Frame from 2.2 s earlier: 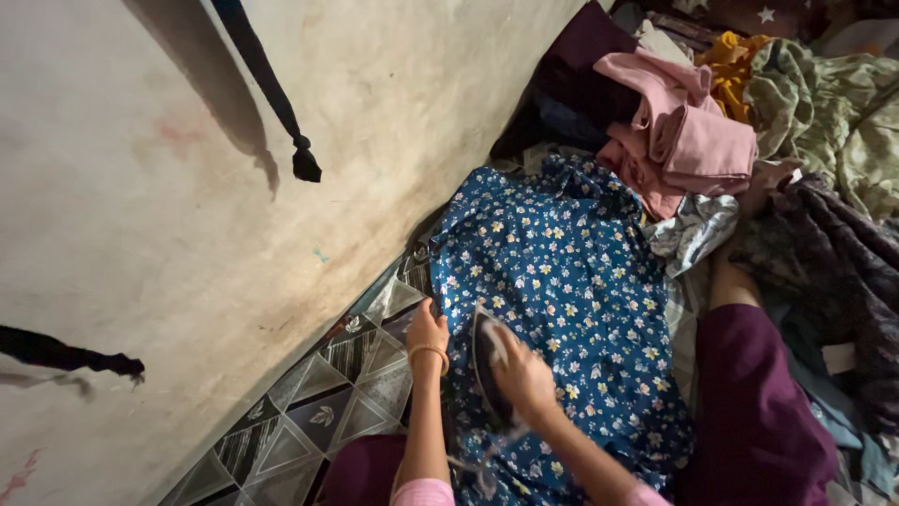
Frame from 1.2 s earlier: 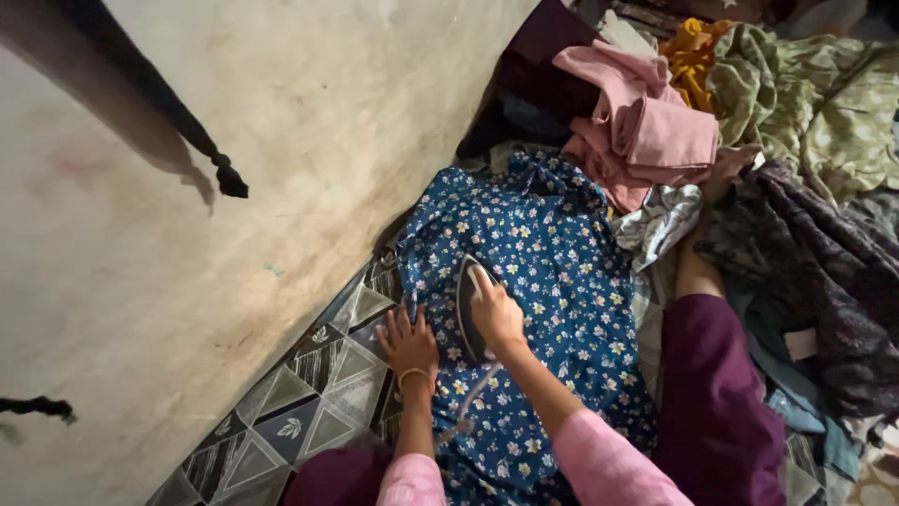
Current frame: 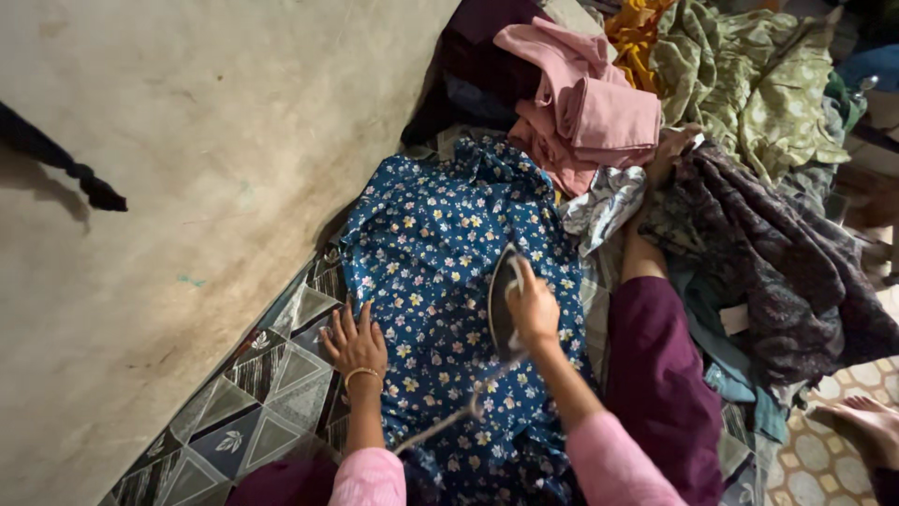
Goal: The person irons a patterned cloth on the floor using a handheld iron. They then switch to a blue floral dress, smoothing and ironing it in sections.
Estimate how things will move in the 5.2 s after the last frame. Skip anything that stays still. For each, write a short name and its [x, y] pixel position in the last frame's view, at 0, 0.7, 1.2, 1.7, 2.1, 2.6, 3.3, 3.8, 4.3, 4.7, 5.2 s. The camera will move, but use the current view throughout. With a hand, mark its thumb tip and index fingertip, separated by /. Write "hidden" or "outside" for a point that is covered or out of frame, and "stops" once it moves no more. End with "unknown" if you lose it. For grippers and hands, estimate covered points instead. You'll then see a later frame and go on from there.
black and white corded iron: [511, 301] [560, 287] [562, 328] [525, 341] [501, 274] [479, 296] [431, 281] [423, 354] [383, 297] [439, 348] [438, 280]
left hand: [374, 324]/[365, 303] [381, 324]/[364, 306] [382, 325]/[366, 306] [381, 324]/[366, 305] [380, 328]/[365, 309] [381, 326]/[348, 307] stops
right hand: [517, 284]/[519, 257] [566, 265]/[577, 242] [570, 319]/[577, 288] [532, 332]/[537, 298] [503, 257]/[509, 228] [485, 278]/[485, 249] [431, 264]/[431, 237] [426, 343]/[423, 311] [380, 280]/[376, 251] [446, 336]/[442, 306] [446, 259]/[442, 234]

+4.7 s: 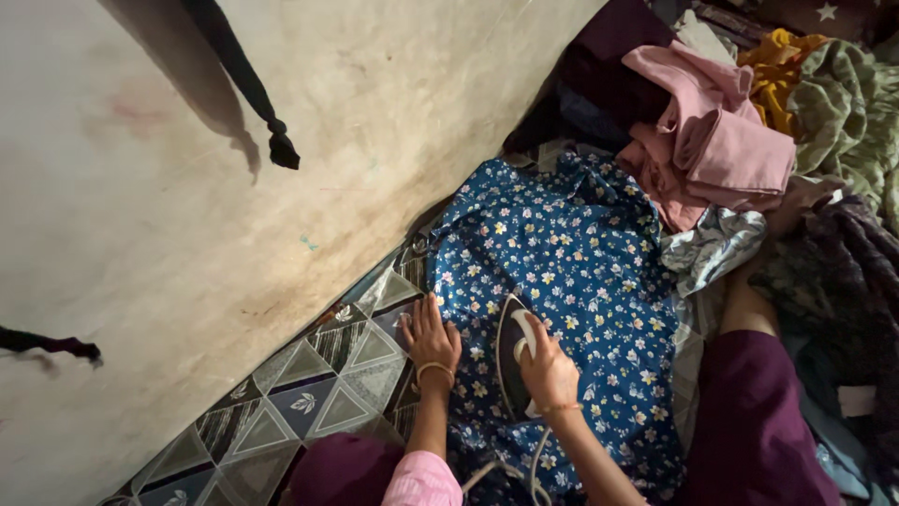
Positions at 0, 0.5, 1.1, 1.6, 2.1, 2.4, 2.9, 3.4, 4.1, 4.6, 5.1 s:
black and white corded iron: [518, 354] [523, 287] [619, 367] [582, 387] [360, 340] [299, 327] [290, 343] [300, 334] stops
blue floral dress: [559, 320] [559, 320] [559, 320] [559, 320] [559, 320] [559, 320] [559, 320] [542, 335] [548, 407] [537, 383] [534, 360]
left hand: [448, 323]/[428, 295] [451, 323]/[428, 295] [451, 320]/[425, 291] [533, 367]/[525, 377] [399, 350]/[381, 330] [338, 339]/[324, 325] [326, 349]/[304, 331] [467, 364]/[431, 334] outside [533, 404]/[533, 370] [461, 298]/[451, 294]
right hand: [526, 344]/[527, 313] [534, 267]/[536, 242] [634, 350]/[649, 324] [559, 382]/[585, 343] [513, 404]/[534, 353] [592, 374]/[613, 342] [617, 376]/[634, 350] [631, 368]/[641, 343] outside/[680, 505] [553, 396]/[568, 355] [622, 307]/[663, 302]

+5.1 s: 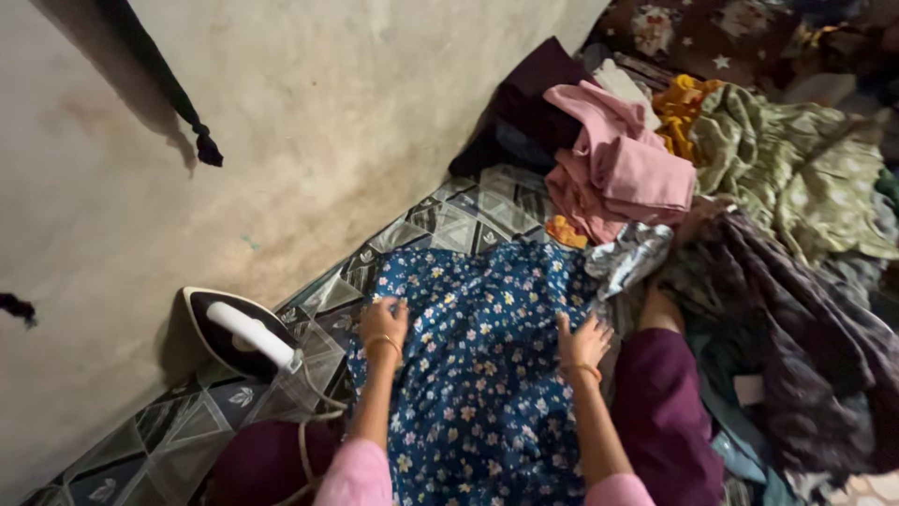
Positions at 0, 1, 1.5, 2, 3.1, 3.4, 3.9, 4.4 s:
black and white corded iron: [239, 333] [239, 333] [239, 333] [239, 333] [245, 337] [198, 305] [419, 401] [425, 376]
blue floral dress: [478, 368] [472, 343] [463, 368] [466, 376] [469, 383] [467, 381] [475, 385] [474, 392]
left hand: [403, 306]/[395, 303] [370, 248]/[341, 234] [437, 429]/[413, 391] [415, 486]/[413, 469] [284, 352]/[257, 343] [274, 367]/[242, 348] [419, 364]/[429, 363] [399, 368]/[387, 358]
right hand: [558, 314]/[596, 309] [557, 254]/[578, 241] [502, 413]/[531, 374] [504, 455]/[510, 421] [498, 437]/[496, 431] [495, 440]/[495, 433] [510, 443]/[509, 436] [512, 448]/[511, 438]

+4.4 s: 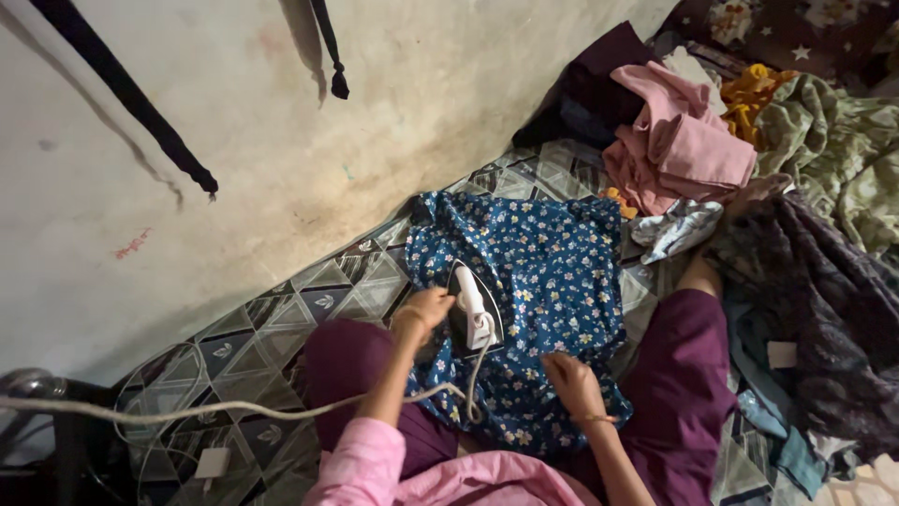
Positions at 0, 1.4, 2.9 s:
black and white corded iron: [475, 306] [439, 293] [448, 329]
blue floral dress: [520, 316] [501, 287] [501, 287]
left hand: [454, 295]/[443, 288] [405, 284]/[399, 267] [401, 270]/[394, 250]
right hand: [548, 363]/[548, 357] [430, 280]/[440, 260] [435, 324]/[442, 298]

